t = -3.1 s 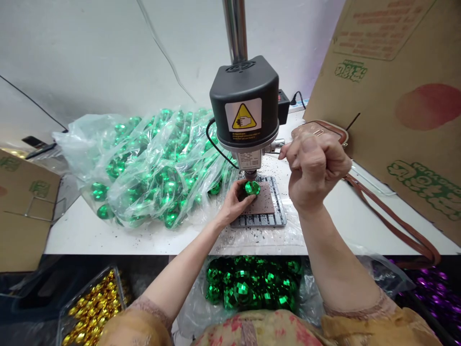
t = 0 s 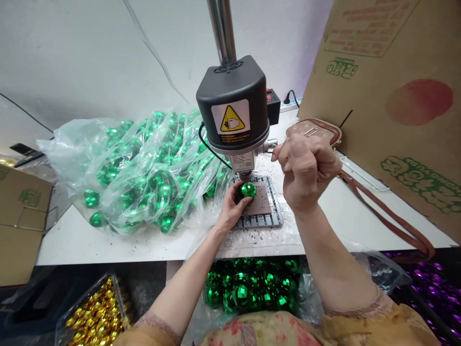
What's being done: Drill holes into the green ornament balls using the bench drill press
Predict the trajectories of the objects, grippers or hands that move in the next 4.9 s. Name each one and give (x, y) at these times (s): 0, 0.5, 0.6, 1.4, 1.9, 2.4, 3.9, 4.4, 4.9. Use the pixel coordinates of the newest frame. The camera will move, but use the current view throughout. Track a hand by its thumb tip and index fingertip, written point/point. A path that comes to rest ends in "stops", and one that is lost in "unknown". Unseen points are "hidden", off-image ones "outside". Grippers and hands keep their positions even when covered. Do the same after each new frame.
drill press lever with red knob: (303, 160) (302, 159) (302, 158) (293, 111) (299, 149) (297, 159) (295, 149) stops
left hand: (253, 195)/(245, 181) (255, 195)/(245, 185) (256, 195)/(244, 185) (255, 201)/(247, 186) (257, 200)/(247, 187) (257, 200)/(248, 187) (256, 200)/(246, 188) (247, 236)/(247, 224) (216, 189)/(217, 182)
right hand: (293, 143)/(296, 171) (294, 144)/(297, 171) (292, 144)/(296, 172) (281, 55)/(287, 105) (287, 120)/(294, 159) (288, 144)/(297, 175) (286, 122)/(296, 161) (293, 113)/(294, 150) (294, 117)/(296, 153)

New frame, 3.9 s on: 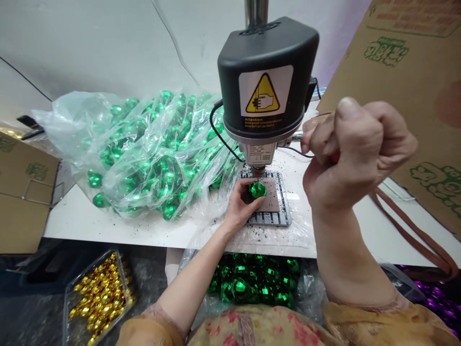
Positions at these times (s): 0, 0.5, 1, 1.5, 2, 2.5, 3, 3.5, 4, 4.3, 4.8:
green faceted ornament ball: hidden hidden (217, 175) (230, 179) (246, 190) (250, 186) (258, 189) stops
drill press lever with red knob: (342, 142) (338, 143) (347, 139) (355, 141) (363, 140) (366, 141) (357, 119) (353, 153) (339, 169) (336, 173) (352, 152)
left hand: (265, 197)/(255, 183) (253, 233)/(253, 221) (222, 180)/(223, 173) (237, 182)/(233, 171) (236, 183)/(234, 177) (254, 190)/(246, 180) (264, 197)/(255, 181) stops
right hand: (340, 104)/(336, 158) (351, 92)/(337, 144) (350, 98)/(339, 148) (353, 99)/(336, 153) (354, 105)/(338, 158) (356, 106)/(339, 159) (361, 54)/(347, 127) (344, 128)/(335, 172) (322, 150)/(328, 182) (320, 159)/(327, 188) (337, 125)/(332, 172)

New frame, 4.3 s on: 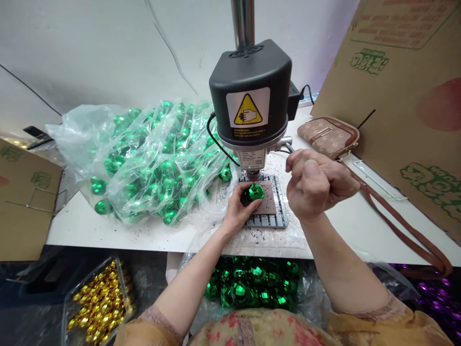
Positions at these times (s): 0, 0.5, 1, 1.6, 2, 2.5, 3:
drill press lever with red knob: (313, 175) (322, 158) (320, 143) (320, 116) (321, 101) (334, 67) (347, 124)
open clear plastic bag holding green balls: (252, 283) (252, 283) (252, 283) (252, 283) (253, 290) (253, 299) (249, 330)
left hand: (262, 199)/(253, 185) (261, 199)/(253, 185) (285, 312)/(284, 286) (248, 293)/(250, 275) (221, 284)/(215, 269) (209, 333)/(206, 326) outside
right hand: (303, 163)/(313, 189) (313, 134)/(315, 174) (330, 94)/(327, 141) (335, 70)/(327, 93) (345, 54)/(326, 84) (311, 41)/(314, 69) (287, 288)/(286, 286)

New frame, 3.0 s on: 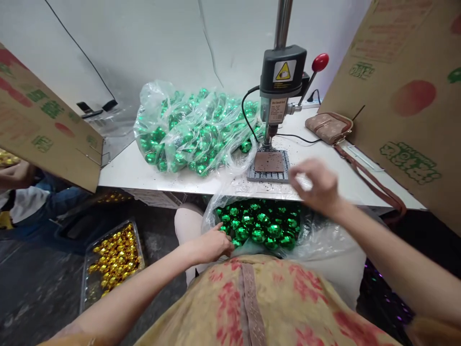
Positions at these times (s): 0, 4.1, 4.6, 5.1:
large clear plastic bag of green balls: (194, 131) (198, 128) (200, 125) (202, 113)
open clear plastic bag holding green balls: (258, 226) (238, 195) stops
left hand: (225, 251)/(225, 257) (174, 149)/(140, 151) (170, 128)/(162, 127) (137, 62)/(130, 61)
right hand: (288, 174)/(288, 172) (236, 156)/(233, 153) (220, 161)/(222, 150) (220, 161)/(221, 153)

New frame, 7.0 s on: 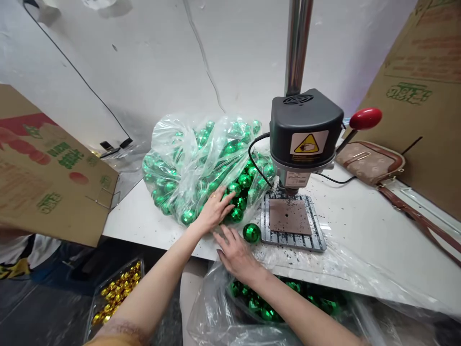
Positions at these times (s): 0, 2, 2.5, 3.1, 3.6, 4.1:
green faceted ornament ball: (251, 233) (280, 202) (288, 206) (293, 210) stops
drill press lever with red knob: (364, 119) (357, 115) (361, 116) (359, 118) (387, 159) (376, 183)
left hand: (232, 205)/(235, 194) (282, 203)/(275, 191) (290, 211)/(281, 195) (296, 215)/(286, 202) stops
right hand: (221, 250)/(213, 233) (403, 80)/(326, 116) (357, 59)/(348, 104) (341, 76)/(347, 108) (365, 125)/(368, 171) (357, 161)/(368, 197)

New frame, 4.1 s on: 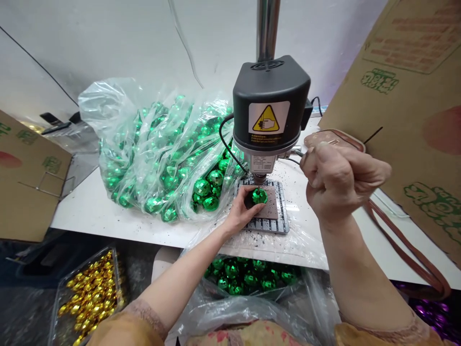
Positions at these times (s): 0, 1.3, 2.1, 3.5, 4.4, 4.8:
green faceted ornament ball: (259, 197) (260, 197) (272, 316) hidden hidden hidden
green faceted ornament ball: (210, 203) (210, 203) (210, 202) (265, 199) stops
drill press lever with red knob: (333, 171) (331, 176) (342, 153) (352, 152) (333, 178) (328, 186)
left hand: (265, 204)/(257, 189) (265, 203)/(257, 188) (212, 207)/(216, 197) (264, 204)/(257, 188) stops
right hand: (317, 146)/(324, 186) (305, 158)/(320, 190) (328, 121)/(325, 167) (334, 112)/(324, 164) (314, 158)/(326, 189) (304, 173)/(323, 198)

